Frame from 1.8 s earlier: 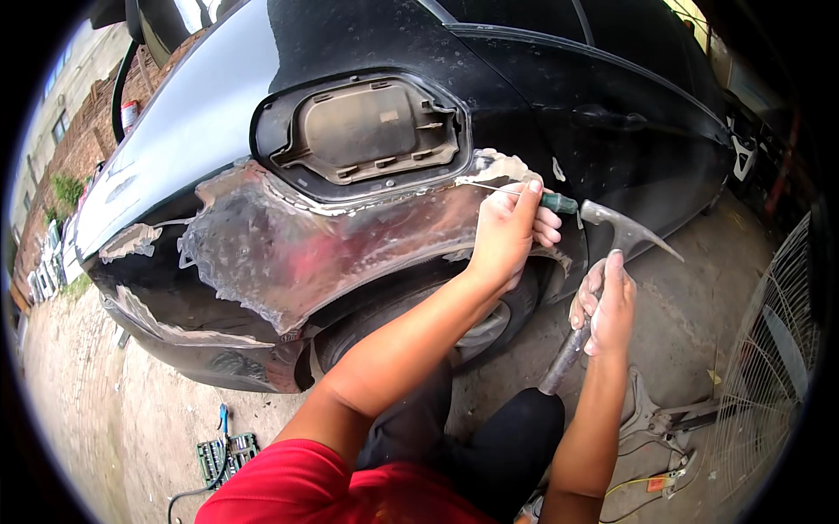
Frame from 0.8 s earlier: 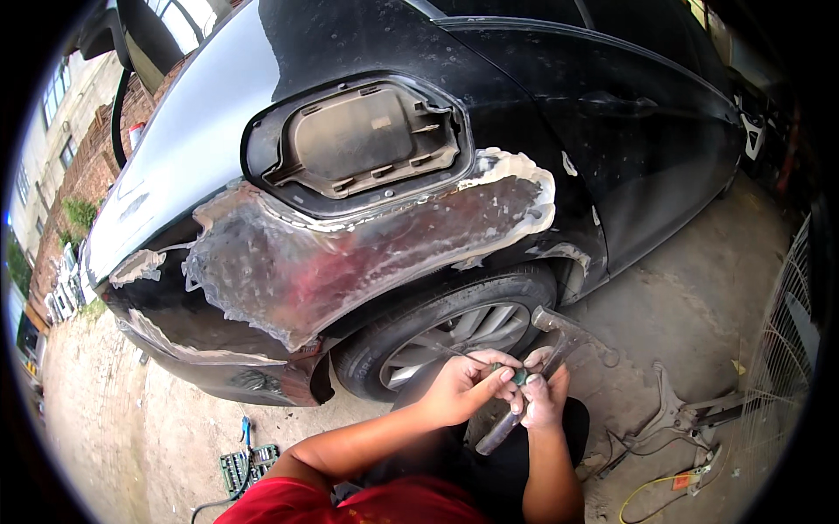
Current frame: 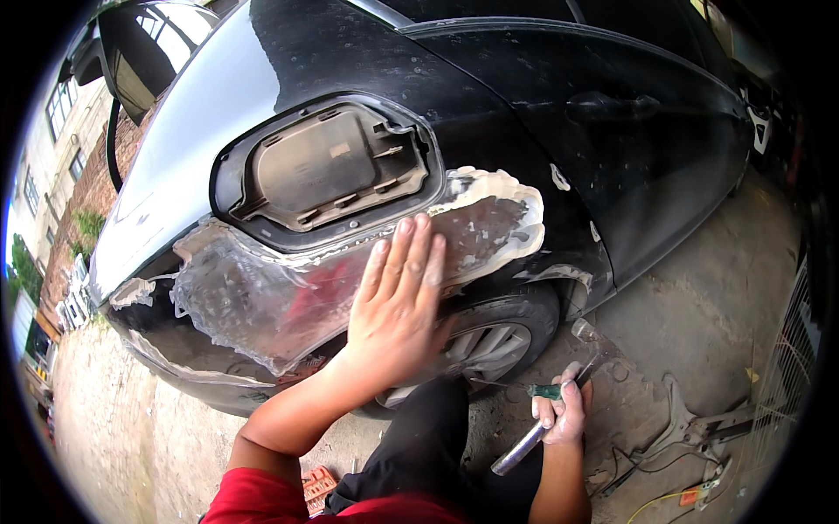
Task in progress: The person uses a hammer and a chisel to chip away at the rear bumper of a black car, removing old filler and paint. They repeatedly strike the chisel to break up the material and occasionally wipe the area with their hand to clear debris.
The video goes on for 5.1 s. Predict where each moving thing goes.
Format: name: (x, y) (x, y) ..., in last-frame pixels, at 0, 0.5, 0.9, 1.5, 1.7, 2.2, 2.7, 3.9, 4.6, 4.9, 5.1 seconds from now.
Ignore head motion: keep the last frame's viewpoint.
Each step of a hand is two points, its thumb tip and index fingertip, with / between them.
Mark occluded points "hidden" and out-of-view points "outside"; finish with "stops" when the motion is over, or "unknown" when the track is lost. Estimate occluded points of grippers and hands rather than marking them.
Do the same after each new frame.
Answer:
metal body hammer with pick end: (572, 385) (579, 380) (585, 381) (589, 378) (593, 379) (602, 388) (608, 420) hidden (607, 448) (629, 439) (634, 438)
green-handled screwdriver (chisel): (530, 389) (537, 387) (548, 395) (544, 396) (546, 395) (568, 397) (618, 397) hidden (596, 424) (629, 413) (636, 409)
left hand: (448, 321)/(435, 239) (522, 300)/(533, 221) (506, 345)/(514, 285) (431, 342)/(415, 269) (433, 342)/(418, 272) (482, 266)/(475, 175) (543, 298)/(570, 229) (581, 332)/(598, 304) (523, 396)/(534, 376) (473, 408)/(477, 390) (447, 420)/(451, 401)
right hand: (571, 380)/(566, 383) (579, 379)/(573, 378) (589, 382)/(581, 385) (587, 384)/(581, 382) (589, 384)/(581, 381) (606, 387)/(595, 388) (630, 399)/(615, 400) (610, 443)/(603, 444) (610, 438)/(604, 433) (645, 424)/(639, 422) (650, 418)/(645, 411)

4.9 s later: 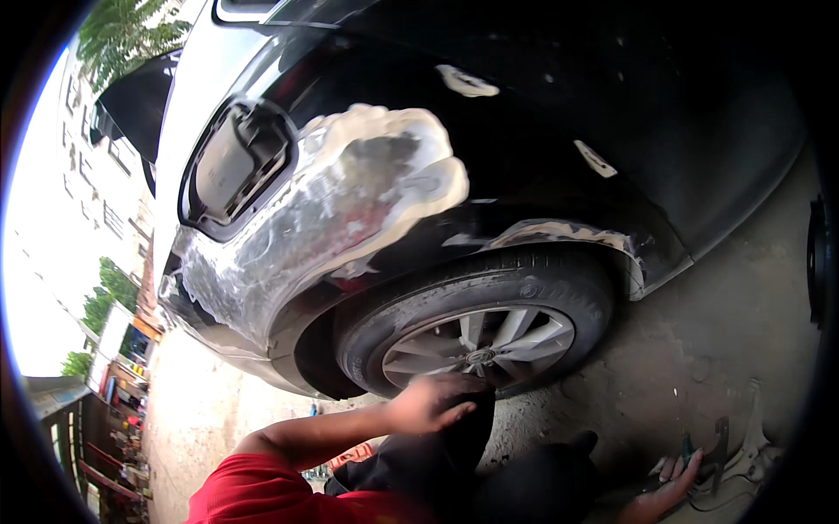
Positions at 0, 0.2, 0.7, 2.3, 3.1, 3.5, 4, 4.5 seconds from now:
metal body hammer with pick end: (675, 478) (669, 490) (446, 460) hidden (472, 426) (465, 442) (460, 448) (454, 449)
green-handled screwdriver (chisel): (686, 440) (685, 445) (421, 439) (263, 398) (252, 396) (239, 376) (259, 371) (256, 353)
left hand: (468, 410)/(479, 388) (428, 420)/(439, 398) (355, 447)/(371, 419) (265, 402)/(275, 411) (253, 398)/(264, 392) (242, 387)/(236, 358) (260, 384)/(261, 361) (254, 362)/(268, 362)
right hand: (700, 461)/(695, 455) (698, 465)/(695, 452) (451, 445)/(448, 435) (501, 389)/(493, 396) (478, 393)/(466, 404) (474, 407)/(464, 416) (472, 413)/(459, 421) (467, 420)/(453, 425)

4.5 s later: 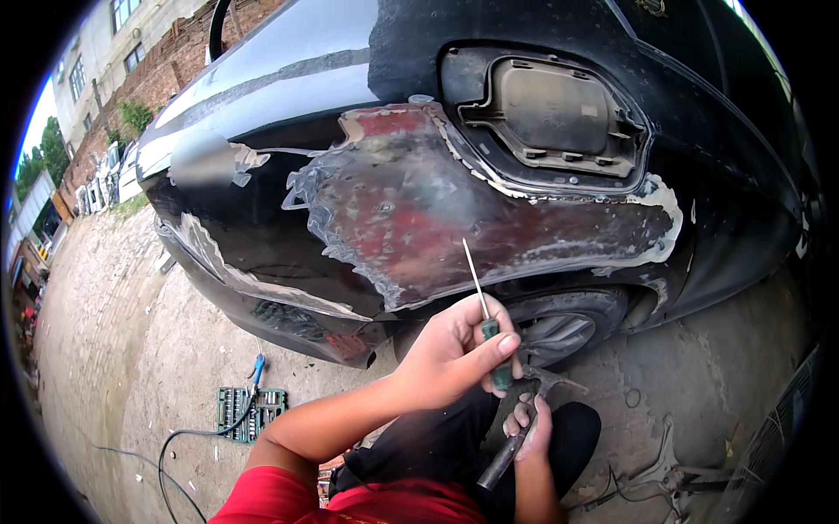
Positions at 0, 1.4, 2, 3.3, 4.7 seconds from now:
metal body hammer with pick end: (524, 422) (527, 423) (530, 422) hidden (568, 425)
green-handled screwdriver (chisel): (489, 322) (525, 303) (461, 363) (365, 354) (516, 199)
left hand: (512, 336)/(505, 335) (540, 292)/(534, 308) (480, 385)/(472, 374) (375, 354)/(376, 367) (514, 174)/(539, 206)

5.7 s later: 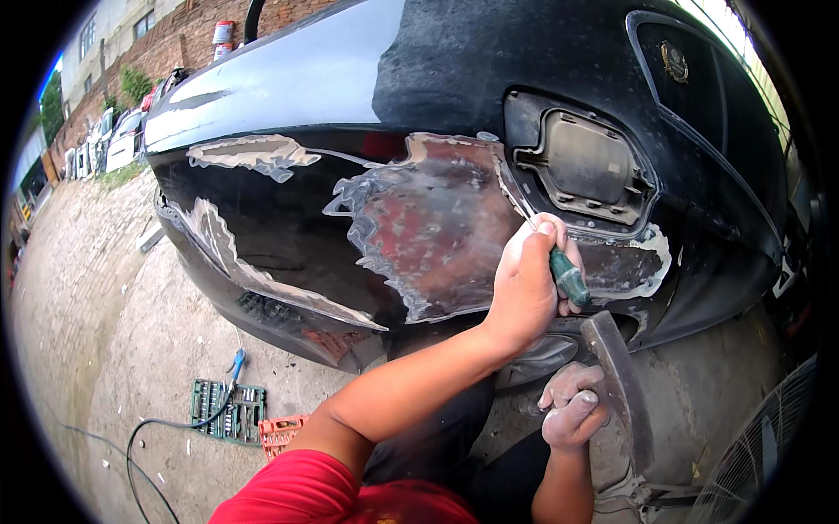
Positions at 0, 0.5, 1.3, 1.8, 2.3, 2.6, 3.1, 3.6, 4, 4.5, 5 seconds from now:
metal body hammer with pick end: (593, 390) (602, 385) (584, 379) (598, 389) (602, 382) (603, 383) (623, 372) (616, 370) (599, 358) (593, 367) (621, 373)
green-handled screwdriver (chisel): (549, 245) (556, 240) (547, 263) (555, 241) (553, 246) (554, 241) (557, 237) (559, 243) (557, 247) (558, 249) (560, 237)
right hand: (589, 397)/(566, 393) (610, 386)/(575, 390) (587, 373)/(556, 386) (603, 390)/(567, 390) (610, 389)/(571, 388) (607, 389)/(572, 391) (618, 370)/(591, 380) (629, 370)/(588, 379) (608, 357)/(570, 370) (603, 367)/(566, 380) (631, 380)/(592, 385)

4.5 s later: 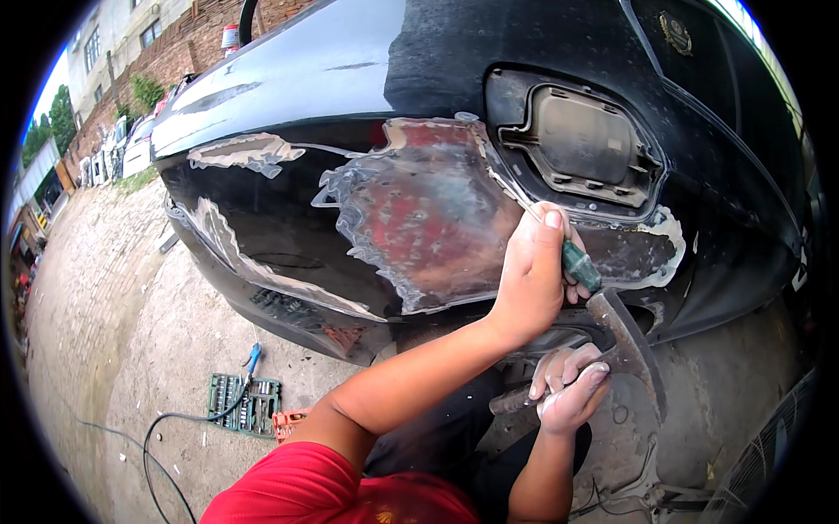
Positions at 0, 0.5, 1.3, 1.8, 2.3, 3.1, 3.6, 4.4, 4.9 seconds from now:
metal body hammer with pick end: (596, 364) (624, 373) (655, 340) (619, 369) (581, 362) (571, 365) (579, 364) (559, 364) (556, 369)
green-handled screwdriver (chisel): (554, 234) (554, 222) (559, 215) (551, 235) (538, 224) (533, 235) (540, 227) (525, 224) (526, 222)
left hand: (553, 211)/(564, 235) (550, 196)/(570, 222) (550, 182)/(578, 207) (551, 209)/(563, 236) (539, 196)/(545, 230) (534, 205)/(544, 234) (538, 195)/(550, 222) (531, 199)/(539, 228) (532, 201)/(535, 231)
right hand: (607, 365)/(568, 377) (634, 382)/(593, 384) (667, 342)/(624, 361) (630, 374)/(587, 381) (591, 365)/(555, 377) (577, 371)/(545, 380) (581, 368)/(550, 369) (564, 363)/(532, 370) (557, 367)/(523, 375)

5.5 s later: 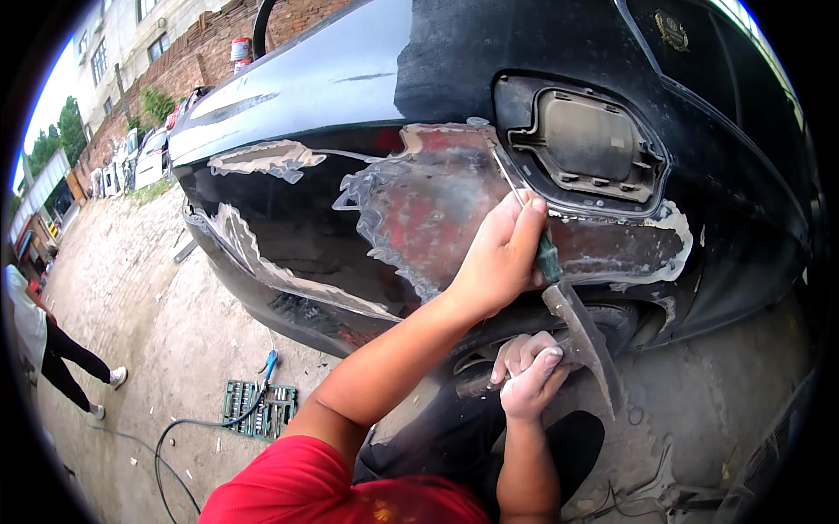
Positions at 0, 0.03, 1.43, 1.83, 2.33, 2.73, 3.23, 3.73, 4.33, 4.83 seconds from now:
metal body hammer with pick end: (553, 359) (554, 359) (555, 370) (566, 368) (547, 343) (547, 357) (545, 360) (532, 354) (555, 341) (548, 340)
left hand: (540, 202)/(544, 229) (540, 201)/(544, 228) (537, 199)/(541, 229) (535, 200)/(540, 228) (559, 213)/(555, 231) (546, 214)/(545, 239) (542, 214)/(544, 238) (544, 213)/(547, 235) (549, 201)/(555, 224) (544, 202)/(549, 224)
right hand: (558, 345)/(526, 366) (558, 347)/(527, 368) (565, 362)/(531, 380) (576, 364)/(534, 373) (559, 331)/(518, 352) (569, 349)/(524, 364) (560, 349)/(516, 360) (553, 346)/(508, 358) (591, 336)/(541, 356) (577, 328)/(531, 354)

